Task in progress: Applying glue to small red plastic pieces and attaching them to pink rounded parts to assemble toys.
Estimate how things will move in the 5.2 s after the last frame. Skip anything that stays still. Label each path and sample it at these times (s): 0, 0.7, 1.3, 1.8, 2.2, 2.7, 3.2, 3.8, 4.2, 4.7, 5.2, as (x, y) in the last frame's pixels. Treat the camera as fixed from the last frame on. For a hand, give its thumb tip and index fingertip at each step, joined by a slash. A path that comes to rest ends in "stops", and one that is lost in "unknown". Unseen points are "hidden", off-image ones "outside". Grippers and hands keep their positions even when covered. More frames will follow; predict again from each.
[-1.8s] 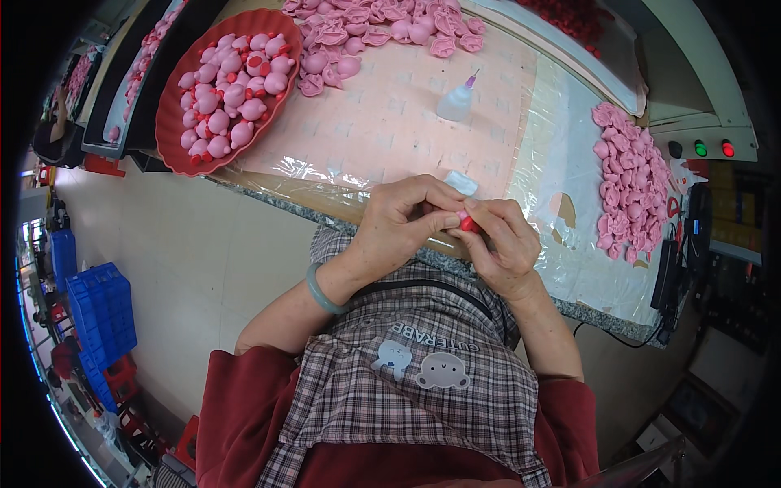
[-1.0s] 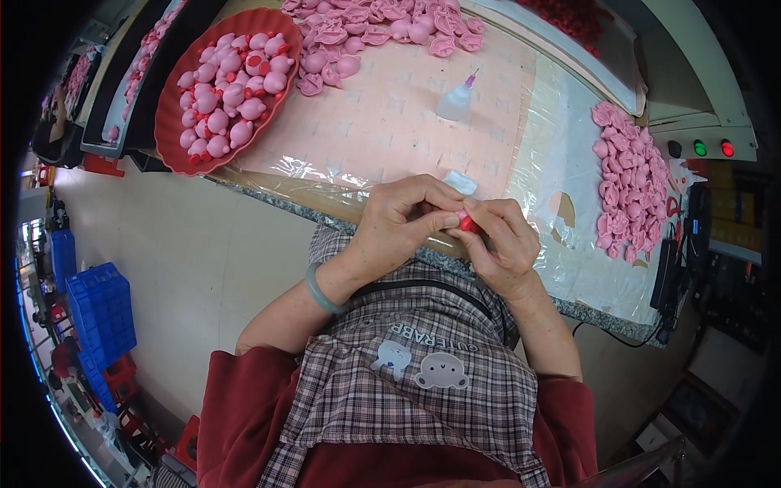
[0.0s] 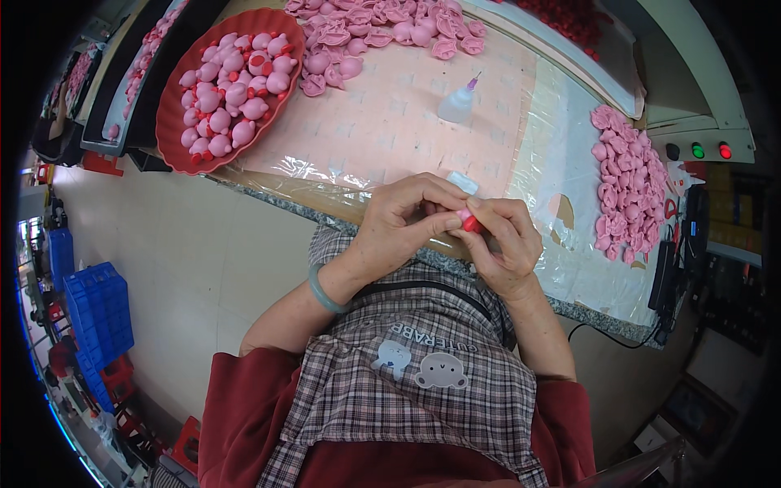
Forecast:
pink round toy with red feet: (467, 221) (466, 215) (457, 209) (444, 195) (451, 199) (455, 204) (454, 202) (452, 200) (454, 203) (454, 209) (455, 209)
small white wiping cloth: (463, 183) (463, 183) (466, 186) (468, 188) (478, 196) (482, 190) (482, 187) (464, 170) stops
left hand: (455, 220)/(460, 205) (460, 227)/(462, 200) (455, 224)/(462, 196) (446, 213)/(450, 173) (457, 217)/(463, 180) (453, 220)/(458, 183) (453, 219)/(459, 181) (453, 218)/(461, 183) (452, 219)/(461, 187) (455, 221)/(463, 192) (455, 222)/(463, 193)
right hand: (460, 226)/(470, 199) (460, 221)/(474, 194) (472, 215)/(478, 201) (464, 211)/(469, 191) (480, 205)/(488, 195) (483, 197)/(487, 190) (485, 192)/(495, 182) (477, 206)/(479, 194) (476, 206)/(479, 196) (476, 208)/(478, 201) unknown

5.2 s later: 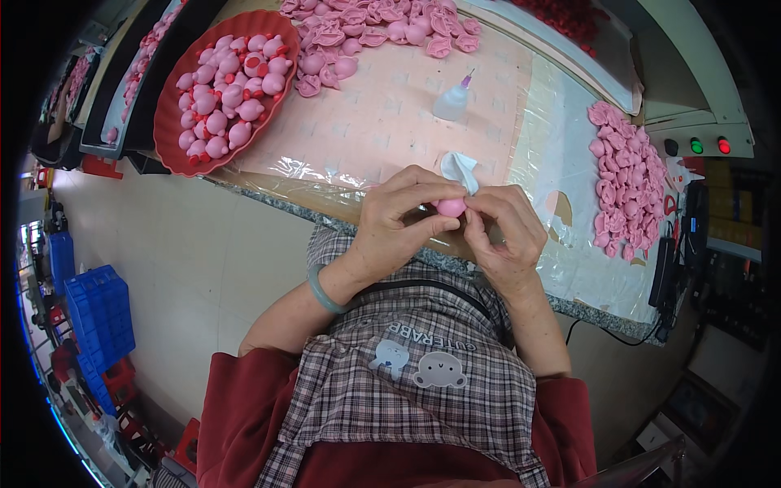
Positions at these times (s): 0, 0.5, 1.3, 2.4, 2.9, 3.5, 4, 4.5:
pink round toy with red feet: (451, 207) (451, 208) (451, 209) (459, 202) (458, 207) (430, 185) (407, 164) (254, 89)
left hand: (452, 220)/(459, 191) (452, 220)/(460, 191) (452, 221)/(461, 194) (447, 208)/(459, 187) (451, 211)/(454, 198) (413, 170)/(439, 161) (382, 145)/(416, 138) (261, 88)/(261, 73)

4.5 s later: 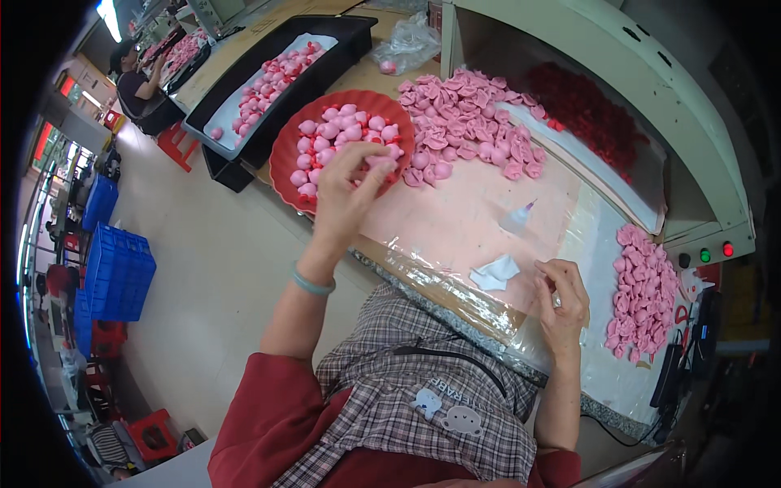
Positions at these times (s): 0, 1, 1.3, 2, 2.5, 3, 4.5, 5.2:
pink plastic half shell: hidden hidden hidden hidden (493, 127) (476, 217) (494, 295) (497, 293)
small red plastic feet piece: hidden hidden hidden hidden hidden (591, 168) (519, 290) (508, 290)
left hand: (386, 166)/(387, 153) (446, 198)/(463, 165) (471, 181)/(482, 140) (513, 166)/(529, 162) (497, 129)/(501, 117) (471, 204)/(480, 194) (499, 310)/(503, 285) (496, 305)/(500, 284)
right hand: (540, 278)/(541, 262) (595, 214)/(595, 203) (590, 207)/(589, 197) (608, 166)/(609, 156) (590, 144)/(598, 141) (595, 168)/(591, 166) (514, 300)/(518, 283) (512, 297)/(508, 289)

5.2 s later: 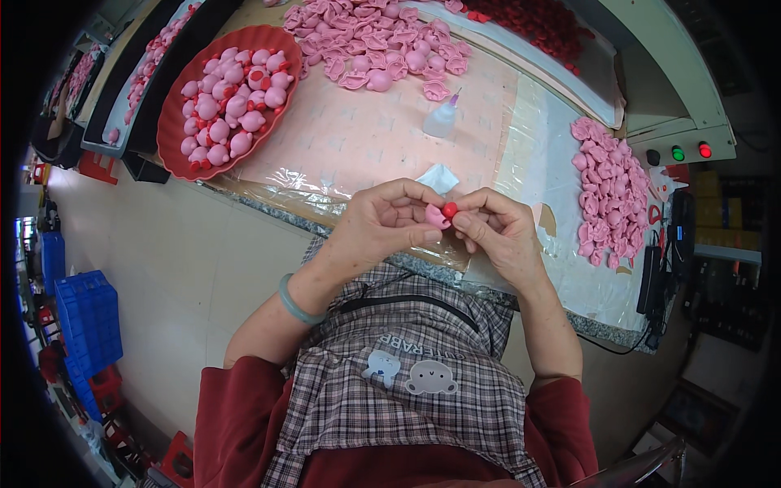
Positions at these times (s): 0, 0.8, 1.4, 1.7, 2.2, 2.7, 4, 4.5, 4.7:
pink plastic half shell: (436, 217) (433, 208) (435, 213) (432, 212) (440, 202) (446, 209) (433, 195) (419, 187) (426, 187)
small red plastic feet piece: (449, 211) (448, 208) (450, 215) (447, 215) (438, 214) (442, 224) (429, 209) (416, 202) (423, 202)
glue bottle with purple nozzle: (442, 118) (442, 118) (442, 118) (442, 118) (442, 118) (442, 118) (442, 118) (442, 120) (460, 121)
left hand: (437, 233)/(437, 206) (429, 216)/(433, 200) (429, 215)/(434, 202) (426, 214)/(430, 201) (431, 220)/(435, 185) (430, 228)/(436, 185) (421, 215)/(427, 177) (411, 208)/(423, 166) (411, 204)/(428, 165)
right hand: (455, 218)/(449, 209) (449, 224)/(446, 202) (439, 229)/(447, 213) (437, 224)/(447, 213) (446, 221)/(451, 203) (442, 232)/(454, 195) (444, 220)/(453, 181) (441, 136)/(452, 103) (459, 132)/(463, 106)

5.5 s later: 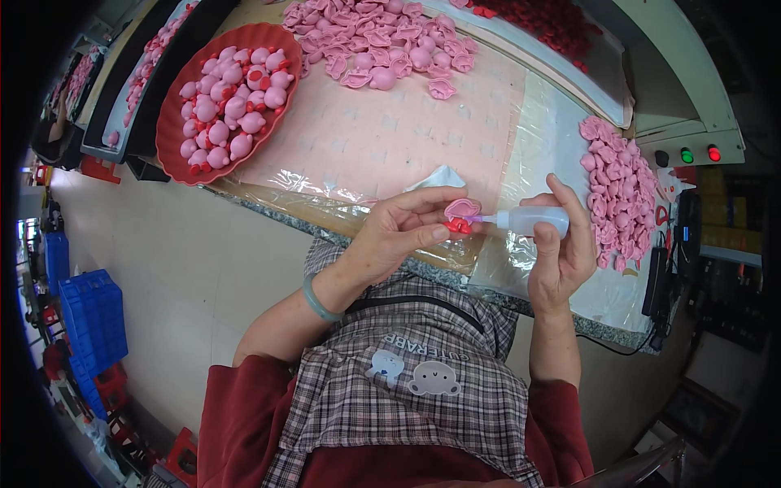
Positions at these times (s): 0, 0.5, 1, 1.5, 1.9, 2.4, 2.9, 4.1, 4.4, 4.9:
glue bottle with purple nozzle: (531, 221) (525, 229) (523, 231) (519, 232) (517, 232) (518, 230) (518, 231) (525, 224) (528, 224) (526, 230)
right hand: (540, 218)/(551, 174) (523, 232)/(552, 187) (520, 234)/(549, 186) (513, 233)/(543, 188) (508, 234)/(540, 190) (510, 234)/(541, 190) (508, 235)/(538, 191) (520, 223)/(548, 186) (523, 226)/(553, 188) (518, 238)/(552, 200)

